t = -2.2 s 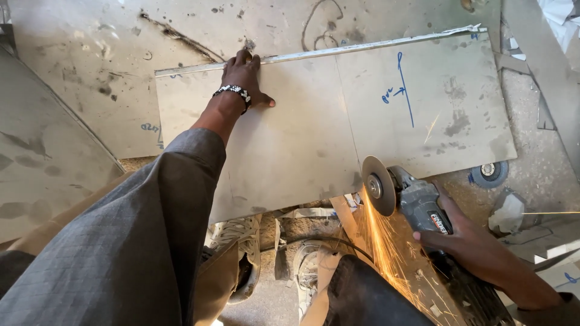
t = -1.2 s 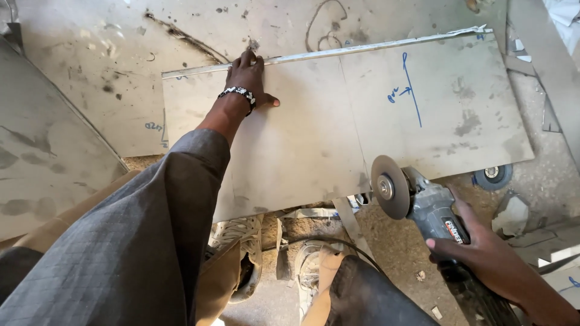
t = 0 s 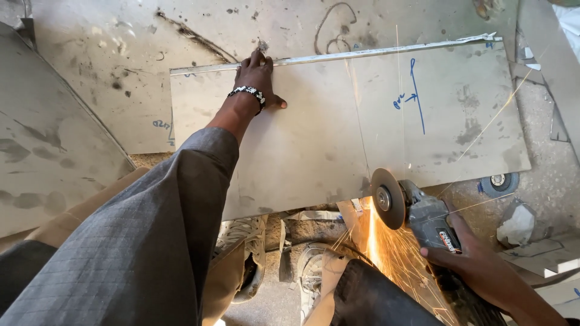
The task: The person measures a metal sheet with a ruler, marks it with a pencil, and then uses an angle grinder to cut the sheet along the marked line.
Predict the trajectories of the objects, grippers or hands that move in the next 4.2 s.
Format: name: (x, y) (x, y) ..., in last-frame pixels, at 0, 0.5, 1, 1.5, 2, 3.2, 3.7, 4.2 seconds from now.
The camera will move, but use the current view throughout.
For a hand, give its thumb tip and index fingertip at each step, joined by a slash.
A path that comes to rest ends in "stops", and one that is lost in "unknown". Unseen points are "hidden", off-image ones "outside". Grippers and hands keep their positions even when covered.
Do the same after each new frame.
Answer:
angle grinder: (435, 232) (434, 225) (432, 218) (429, 213) (431, 214) (443, 226) (436, 225) (435, 213)
left hand: (281, 108)/(267, 63) (281, 108)/(268, 63) (281, 109)/(268, 63) (281, 109)/(267, 64) (284, 109)/(270, 63) (302, 69)/(274, 53) stops
right hand: (422, 250)/(445, 204) (425, 243)/(442, 199) (419, 234)/(443, 189) (418, 226)/(444, 179) (422, 231)/(445, 184) (435, 244)/(454, 204) (428, 240)/(440, 200) (427, 230)/(437, 193)

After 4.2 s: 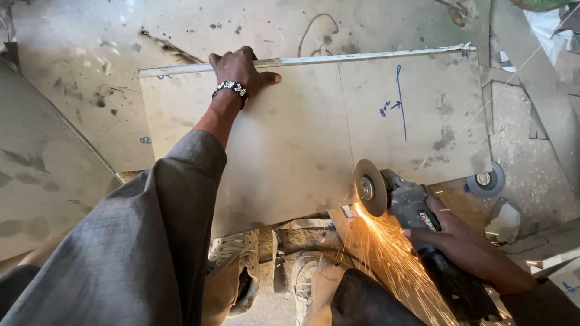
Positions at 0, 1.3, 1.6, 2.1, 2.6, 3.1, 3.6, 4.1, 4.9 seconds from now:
angle grinder: (417, 216) (413, 215) (411, 221) (410, 214) (414, 201) (411, 202) (412, 197) (408, 185) (409, 195)
right hand: (410, 233)/(418, 195) (405, 231)/(415, 200) (404, 237)/(416, 202) (402, 229)/(419, 192) (404, 217)/(418, 173) (401, 217)/(417, 173) (403, 213)/(421, 169) (399, 201)/(416, 161) (399, 211)/(417, 164)

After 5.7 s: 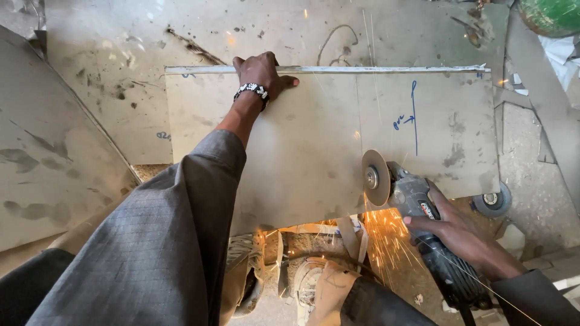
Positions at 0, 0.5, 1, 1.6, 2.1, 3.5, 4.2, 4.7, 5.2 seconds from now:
angle grinder: (419, 206) (420, 194) (418, 193) (416, 184) (417, 178) (414, 182) (419, 166) (419, 158) (416, 181)
right hand: (410, 221)/(430, 181) (410, 210)/(416, 174) (409, 207)/(424, 168) (408, 197)/(418, 162) (408, 191)/(416, 154) (405, 195)/(415, 158) (409, 179)/(411, 146) (408, 170)/(415, 131) (406, 192)/(417, 156)

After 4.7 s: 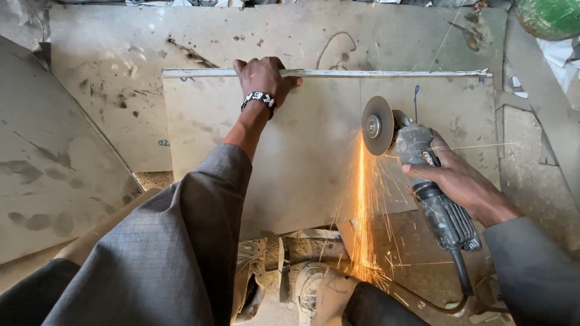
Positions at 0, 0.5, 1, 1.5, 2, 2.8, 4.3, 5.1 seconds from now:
angle grinder: (420, 159) (418, 183) (429, 178) (458, 200) (465, 208) (475, 213) (489, 216) (485, 212)
metal sheet with folded edge: (331, 149) (331, 147) (334, 149) (349, 157) (356, 165) (362, 168) (363, 169) (369, 174)
left hand: (302, 80)/(281, 74) (302, 80)/(282, 73) (308, 78)/(286, 74) (324, 83)/(304, 83) (332, 93)/(309, 95) (341, 99)/(317, 94) (348, 104)/(320, 95) (347, 104)/(324, 104)
right hand: (409, 172)/(416, 133) (408, 194)/(418, 158) (420, 190)/(430, 148) (449, 213)/(457, 161) (458, 225)/(468, 174) (467, 229)/(486, 176) (476, 230)/(500, 177) (480, 229)/(483, 173)

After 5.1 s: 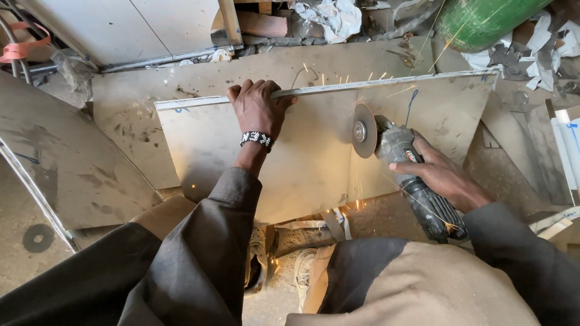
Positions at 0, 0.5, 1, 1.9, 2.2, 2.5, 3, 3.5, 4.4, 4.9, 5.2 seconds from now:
angle grinder: (403, 158) (407, 150) (411, 140) (410, 142) (404, 156) (406, 154) (414, 148) (407, 150) (411, 139) (462, 133) (460, 139)
metal sheet with folded edge: (322, 148) (322, 147) (320, 148) (319, 149) (321, 152) (322, 153) (323, 153) (321, 153) (273, 158) (269, 130) (262, 120)
left hand: (296, 98)/(280, 100) (295, 99)/(278, 100) (296, 99)/(279, 102) (296, 100)/(280, 103) (300, 103)/(279, 98) (300, 102)/(281, 98) (299, 103)/(282, 104) (299, 102)/(282, 104) (299, 103)/(280, 104) (293, 91)/(279, 83) (278, 157)/(282, 151)
right hand: (397, 167)/(400, 133) (398, 161)/(404, 120) (403, 151)/(404, 115) (401, 153)/(413, 111) (390, 166)/(410, 128) (391, 164)/(413, 128) (403, 160)/(409, 120) (400, 160)/(408, 117) (402, 150)/(406, 110) (453, 133)/(456, 91) (453, 145)/(454, 109)

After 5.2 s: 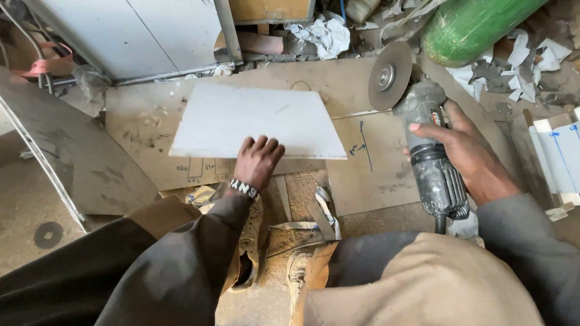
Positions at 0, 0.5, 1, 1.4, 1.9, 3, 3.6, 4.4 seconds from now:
angle grinder: (426, 129) (385, 144) (357, 113) (334, 108) (335, 131) (350, 196) (344, 121) (343, 173)
metal sheet with folded edge: (256, 121) (251, 152) (253, 149) (250, 152) (252, 148) (243, 134) (252, 150) (251, 146)
left hand: (272, 155)/(275, 149) (287, 198)/(278, 211) (264, 192)/(268, 190) (264, 190)/(269, 190) (265, 186)/(270, 185) (259, 166)/(264, 165) (266, 189)/(269, 188) (267, 182)/(273, 180)
right hand: (418, 133)/(421, 103) (371, 149)/(390, 123) (351, 124)/(364, 85) (337, 118)/(335, 78) (342, 146)/(335, 104) (365, 218)/(353, 180) (347, 144)/(347, 98) (355, 194)/(347, 151)

